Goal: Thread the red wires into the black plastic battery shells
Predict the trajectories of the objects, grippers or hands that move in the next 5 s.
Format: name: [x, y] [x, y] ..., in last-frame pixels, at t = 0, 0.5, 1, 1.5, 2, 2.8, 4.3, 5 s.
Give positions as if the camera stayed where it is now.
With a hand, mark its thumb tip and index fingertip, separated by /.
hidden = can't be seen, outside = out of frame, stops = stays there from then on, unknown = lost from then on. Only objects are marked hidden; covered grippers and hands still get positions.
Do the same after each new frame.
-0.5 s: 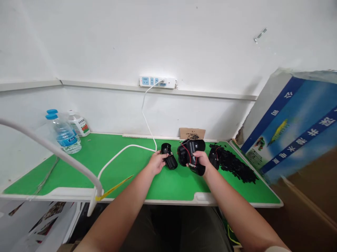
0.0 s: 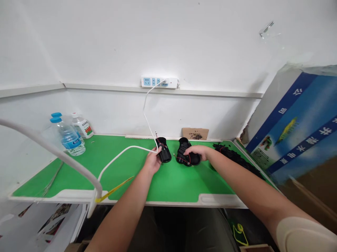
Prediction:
black plastic battery shell: [163, 150] [163, 152] [170, 156] [173, 148] [176, 151] stops
black plastic battery shell: [190, 158] [188, 155] [193, 167] stops
left hand: [162, 148]/[161, 146] [162, 149]/[162, 147] [170, 153]/[170, 149] [174, 146]/[172, 140] [179, 153]/[177, 141] [180, 154]/[177, 140] [180, 156]/[179, 142] [178, 153]/[175, 140]
right hand: [185, 156]/[183, 157] [192, 145]/[191, 146] [190, 150]/[188, 147] [180, 147]/[177, 142] [181, 148]/[181, 149] [181, 149]/[182, 150] [180, 149]/[186, 151] [183, 154]/[179, 151]

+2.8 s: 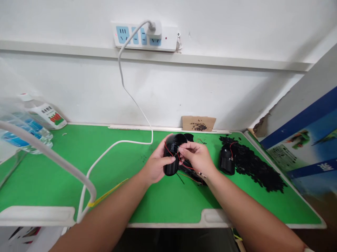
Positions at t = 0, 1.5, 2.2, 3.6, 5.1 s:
left hand: [177, 159]/[173, 136] [177, 162]/[176, 138] [174, 157]/[171, 136] [179, 157]/[173, 136] [177, 157]/[174, 143]
right hand: [178, 150]/[180, 150] [178, 150]/[185, 151] [181, 159]/[176, 154] [183, 154]/[175, 161] [167, 155]/[163, 150]

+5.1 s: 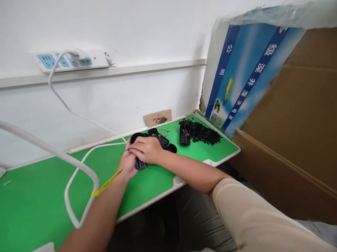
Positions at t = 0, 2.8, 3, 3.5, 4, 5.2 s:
black plastic battery shell: [139, 152] [132, 153] [131, 153] [131, 154] [134, 154] [137, 153]
short red wire with small switch: hidden [180, 109] [160, 126] [142, 147] stops
left hand: [142, 149]/[137, 140] [137, 146]/[134, 146] [135, 145]/[133, 145] [136, 145]/[136, 146] [139, 146]/[140, 146] [141, 146]/[139, 146]
right hand: [130, 150]/[128, 148] [180, 110]/[181, 113] [160, 125]/[162, 126] [143, 146]/[141, 143] [146, 145]/[141, 142] [144, 148]/[144, 145]

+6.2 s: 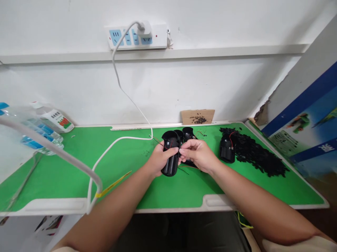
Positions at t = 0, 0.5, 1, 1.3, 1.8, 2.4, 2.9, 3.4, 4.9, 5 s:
black plastic battery shell: [171, 153] [170, 157] [169, 163] [170, 161] [168, 158] [169, 160] [170, 163] [169, 157] [163, 153] [165, 153]
short red wire with small switch: [179, 150] [180, 153] [179, 157] [179, 155] [178, 151] [178, 153] [178, 155] [177, 151] [172, 148] [173, 149]
left hand: [180, 148]/[174, 145] [180, 152]/[175, 146] [179, 155]/[174, 150] [179, 153]/[173, 149] [175, 149]/[170, 145] [177, 150]/[170, 149] [180, 153]/[172, 151] [180, 158]/[171, 147] [172, 154]/[168, 142] [174, 155]/[168, 142]
right hand: [180, 152]/[182, 151] [179, 155]/[178, 151] [179, 158]/[175, 157] [180, 156]/[175, 155] [178, 150]/[174, 150] [177, 151]/[179, 159] [177, 154]/[177, 160] [178, 151]/[181, 156] [181, 146]/[177, 146] [180, 147]/[177, 149]

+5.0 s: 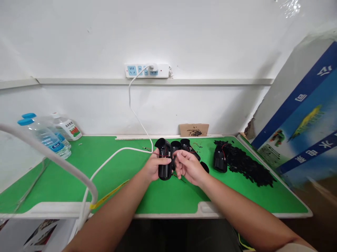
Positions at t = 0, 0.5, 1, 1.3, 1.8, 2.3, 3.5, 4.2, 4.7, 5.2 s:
black plastic battery shell: [164, 159] [157, 151] [149, 152] [146, 145] [142, 150] stops
black plastic battery shell: [175, 146] [175, 146] [174, 152] [172, 140] [161, 148] [161, 148] [162, 153] [164, 153] stops
left hand: [172, 161]/[168, 151] [166, 152]/[158, 145] [154, 155]/[145, 144] [153, 144]/[142, 135] [165, 153]/[162, 139] [164, 154]/[158, 135] [166, 153]/[162, 138] [167, 152]/[161, 137] stops
right hand: [178, 154]/[175, 156] [182, 147]/[182, 149] [176, 141]/[176, 142] [182, 128]/[180, 127] [170, 146]/[170, 143] [169, 153]/[169, 149] [171, 139]/[170, 135] [169, 152]/[172, 158] stops

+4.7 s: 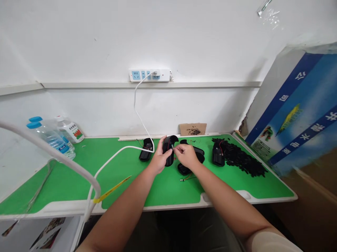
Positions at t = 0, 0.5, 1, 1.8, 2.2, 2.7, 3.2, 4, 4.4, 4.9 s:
black plastic battery shell: [169, 150] [170, 150] [170, 150] [171, 152] [169, 152] [169, 151] [166, 149] [168, 159] [165, 153] [164, 152]
left hand: [173, 149]/[166, 136] [173, 150]/[167, 136] [174, 150]/[168, 137] [174, 152]/[169, 137] [171, 150]/[167, 137] [172, 148]/[166, 136] [170, 153]/[162, 137] [174, 151]/[171, 148] [171, 148]/[168, 146] [170, 147]/[167, 146]
right hand: [174, 149]/[176, 155] [175, 149]/[176, 155] [176, 151]/[177, 156] [175, 150]/[172, 148] [170, 155]/[168, 150] [173, 155]/[168, 151] [175, 157]/[171, 147] [152, 150]/[149, 149] [185, 138]/[182, 133] [206, 142]/[205, 144]

